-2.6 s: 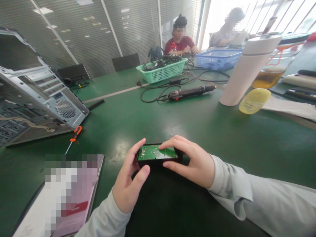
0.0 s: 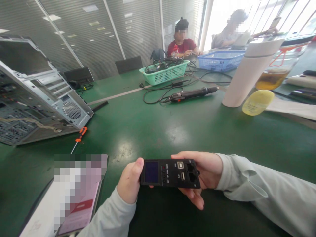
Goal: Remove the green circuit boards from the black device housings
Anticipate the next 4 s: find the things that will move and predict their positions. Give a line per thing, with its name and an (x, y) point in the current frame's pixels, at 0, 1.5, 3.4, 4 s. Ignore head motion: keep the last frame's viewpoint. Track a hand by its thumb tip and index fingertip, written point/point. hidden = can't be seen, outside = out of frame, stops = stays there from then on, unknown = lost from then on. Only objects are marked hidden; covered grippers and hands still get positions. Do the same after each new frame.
green circuit board with display: (160, 173) (166, 153) (139, 149) (132, 150)
black device housing: (169, 173) (172, 154) (179, 189) (179, 150)
left hand: (143, 154)/(153, 180) (154, 162)/(152, 151) (130, 146)/(138, 150) (129, 151)/(144, 152)
right hand: (170, 156)/(178, 192) (174, 159)/(167, 143) (169, 168)/(164, 152) (175, 145)/(167, 165)

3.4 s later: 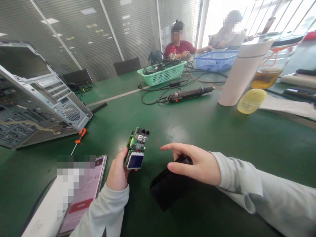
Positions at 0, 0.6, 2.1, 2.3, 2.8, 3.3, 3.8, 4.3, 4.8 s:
green circuit board with display: (137, 149) (131, 149) (137, 151) (140, 148) (154, 157) (155, 163) (157, 158) (160, 159) (172, 155)
black device housing: (171, 182) (173, 147) (283, 139) stops
left hand: (129, 146)/(137, 150) (127, 150)/(143, 152) (131, 150)/(144, 152) (137, 150)/(141, 147) (155, 163)/(150, 154) (152, 164)/(151, 153) (147, 162)/(150, 155) (153, 166)/(146, 148) (139, 158)/(140, 146)
right hand: (166, 166)/(161, 151) (172, 144)/(164, 164) (261, 138)/(256, 111) (208, 139)/(201, 121) (156, 170)/(151, 143) (158, 165)/(159, 155) (164, 158)/(160, 153) (161, 169)/(156, 151) (164, 140)/(160, 162)

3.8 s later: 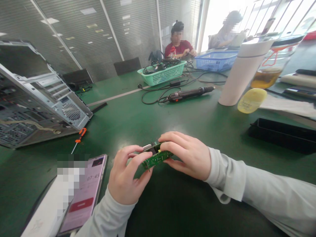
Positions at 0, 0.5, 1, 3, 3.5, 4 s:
green circuit board with display: (157, 157) (160, 158) (173, 154) hidden hidden (237, 128)
black device housing: (283, 136) (283, 136) (283, 136) (283, 136) (256, 133) (240, 131)
left hand: (148, 161)/(150, 154) (154, 165)/(147, 147) (139, 156)/(141, 145) (137, 157)/(145, 150) stops
right hand: (164, 156)/(161, 152) (161, 168)/(157, 150) (165, 139)/(160, 161) unknown

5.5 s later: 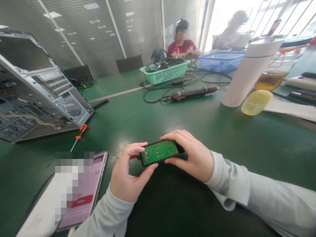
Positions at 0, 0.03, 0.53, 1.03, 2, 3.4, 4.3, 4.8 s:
green circuit board with display: (159, 152) (159, 152) (158, 151) (158, 156) (158, 164) (160, 151) (166, 157) (165, 157)
black device housing: (161, 153) (161, 153) (161, 152) (165, 152) (163, 164) (164, 153) (170, 160) (172, 164)
left hand: (153, 161)/(144, 151) (153, 161)/(144, 151) (150, 161)/(144, 152) (157, 168)/(151, 146) (139, 152)/(148, 156) (145, 152)/(148, 144) (151, 160)/(152, 154) (150, 161)/(151, 148)
right hand: (165, 158)/(161, 141) (165, 158)/(161, 141) (164, 159)/(164, 138) (165, 143)/(174, 145) (169, 148)/(168, 169) (166, 159)/(174, 153) (167, 168)/(165, 151) (167, 165)/(169, 155)

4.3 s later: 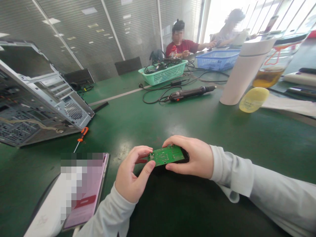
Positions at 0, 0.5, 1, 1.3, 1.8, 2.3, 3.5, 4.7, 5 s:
green circuit board with display: (166, 156) (164, 157) (159, 162) (141, 150) (142, 151) (135, 153) (133, 152) (133, 151) (138, 155)
black device housing: (169, 159) (171, 163) (170, 173) (171, 168) (178, 135) (177, 142) (169, 143) (260, 136) (304, 132)
left hand: (151, 159)/(152, 154) (150, 160)/(150, 147) (152, 161)/(154, 159) (131, 148)/(138, 148) (137, 149)/(149, 149) (138, 152)/(146, 144) (133, 148)/(143, 154) (133, 148)/(142, 153) (139, 151)/(144, 152)
right hand: (167, 166)/(165, 150) (166, 164)/(168, 154) (165, 173)/(159, 146) (164, 157)/(163, 144) (181, 124)/(174, 132) (175, 142)/(162, 149) (168, 152)/(167, 138) unknown

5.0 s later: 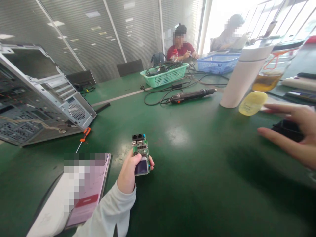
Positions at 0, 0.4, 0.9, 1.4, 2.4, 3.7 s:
green circuit board with display: (141, 155) (152, 168) (154, 149) (155, 164) (164, 162) (166, 165)
left hand: (142, 151)/(146, 152) (148, 157)/(156, 157) (138, 147)/(148, 148) (149, 151)/(151, 146) (162, 170)/(154, 145) (160, 168)/(157, 148)

